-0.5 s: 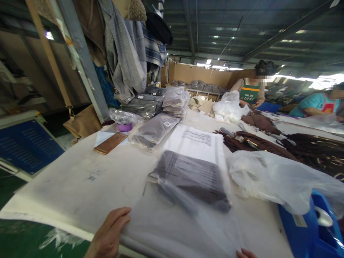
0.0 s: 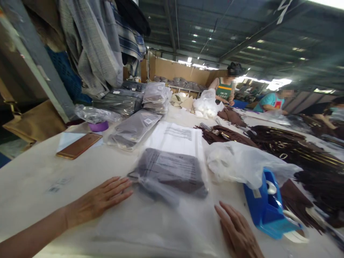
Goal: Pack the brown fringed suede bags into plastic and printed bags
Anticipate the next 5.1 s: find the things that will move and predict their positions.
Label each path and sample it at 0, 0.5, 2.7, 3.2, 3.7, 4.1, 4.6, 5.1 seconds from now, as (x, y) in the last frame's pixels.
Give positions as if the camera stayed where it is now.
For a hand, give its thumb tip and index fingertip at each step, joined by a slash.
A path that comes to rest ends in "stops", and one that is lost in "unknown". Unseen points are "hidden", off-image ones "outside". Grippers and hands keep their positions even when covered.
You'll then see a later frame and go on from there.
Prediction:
translucent plastic bag with dark suede bag inside: (169, 181) (173, 173) hidden hidden (168, 176) (168, 176) (168, 176) (171, 174)
strip of clear tape: hidden hidden (281, 197) (280, 222) (226, 190) (195, 171) (201, 168) hidden
left hand: (111, 196)/(131, 195) (132, 175)/(131, 184) unknown
right hand: (228, 228)/(217, 212) (211, 201)/(203, 200) (290, 207)/(284, 213) (287, 233)/(281, 237) (226, 204)/(227, 212) (197, 173)/(199, 178) (202, 165)/(203, 169) (183, 188)/(185, 176)

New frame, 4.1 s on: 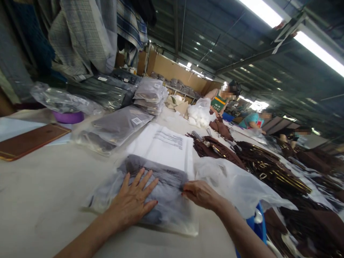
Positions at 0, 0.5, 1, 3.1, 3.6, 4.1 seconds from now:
strip of clear tape: (183, 191) (189, 186) hidden hidden hidden hidden
strip of clear tape: hidden hidden hidden (276, 237) outside hidden
left hand: (153, 199)/(158, 180) (153, 199)/(157, 181) (132, 187)/(140, 166) unknown
right hand: (185, 194)/(186, 200) (190, 183)/(191, 187) (165, 210)/(169, 193) (287, 254)/(277, 256) outside (164, 214)/(166, 221)

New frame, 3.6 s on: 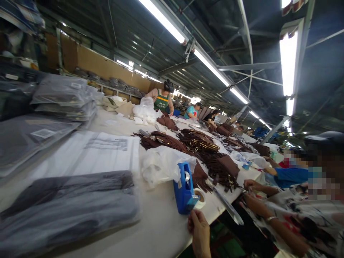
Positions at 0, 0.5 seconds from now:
right hand: (191, 209)/(190, 214) (78, 218)/(88, 223)

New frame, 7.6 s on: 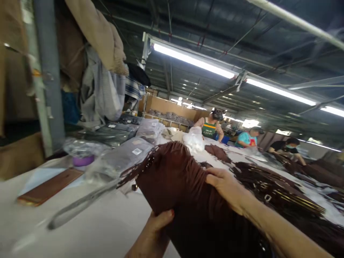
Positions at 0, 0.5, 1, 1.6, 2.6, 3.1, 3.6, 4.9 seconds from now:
brown fringed suede bag with strap and tag: (185, 197) outside outside (154, 236) outside (143, 257) outside outside
left hand: (174, 211)/(177, 199) (130, 255)/(135, 257) outside/(130, 235) (112, 211)/(118, 214) outside outside/(158, 256) outside outside
right hand: (205, 180)/(196, 180) outside outside/(164, 255) (200, 236)/(188, 236) outside unknown

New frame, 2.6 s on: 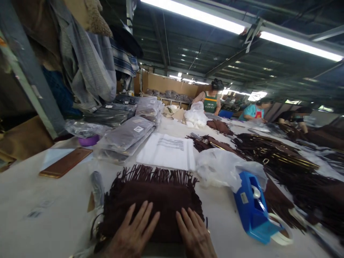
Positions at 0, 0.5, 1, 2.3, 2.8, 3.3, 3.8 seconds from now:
brown fringed suede bag with strap and tag: (153, 206) (154, 204) (154, 214) (154, 214) (152, 211) (155, 212) (151, 211)
left hand: (147, 232)/(155, 213) (141, 217)/(166, 202) (156, 235)/(170, 219) (72, 222)/(68, 228) (101, 235)/outside (78, 221)/(85, 220) (105, 233)/(91, 257)

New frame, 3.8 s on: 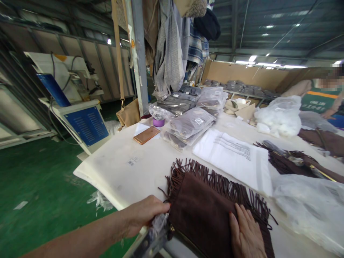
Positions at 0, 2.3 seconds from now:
brown fringed suede bag with strap and tag: (211, 214) (204, 212)
left hand: (175, 209)/(162, 219) (176, 175)/(187, 179)

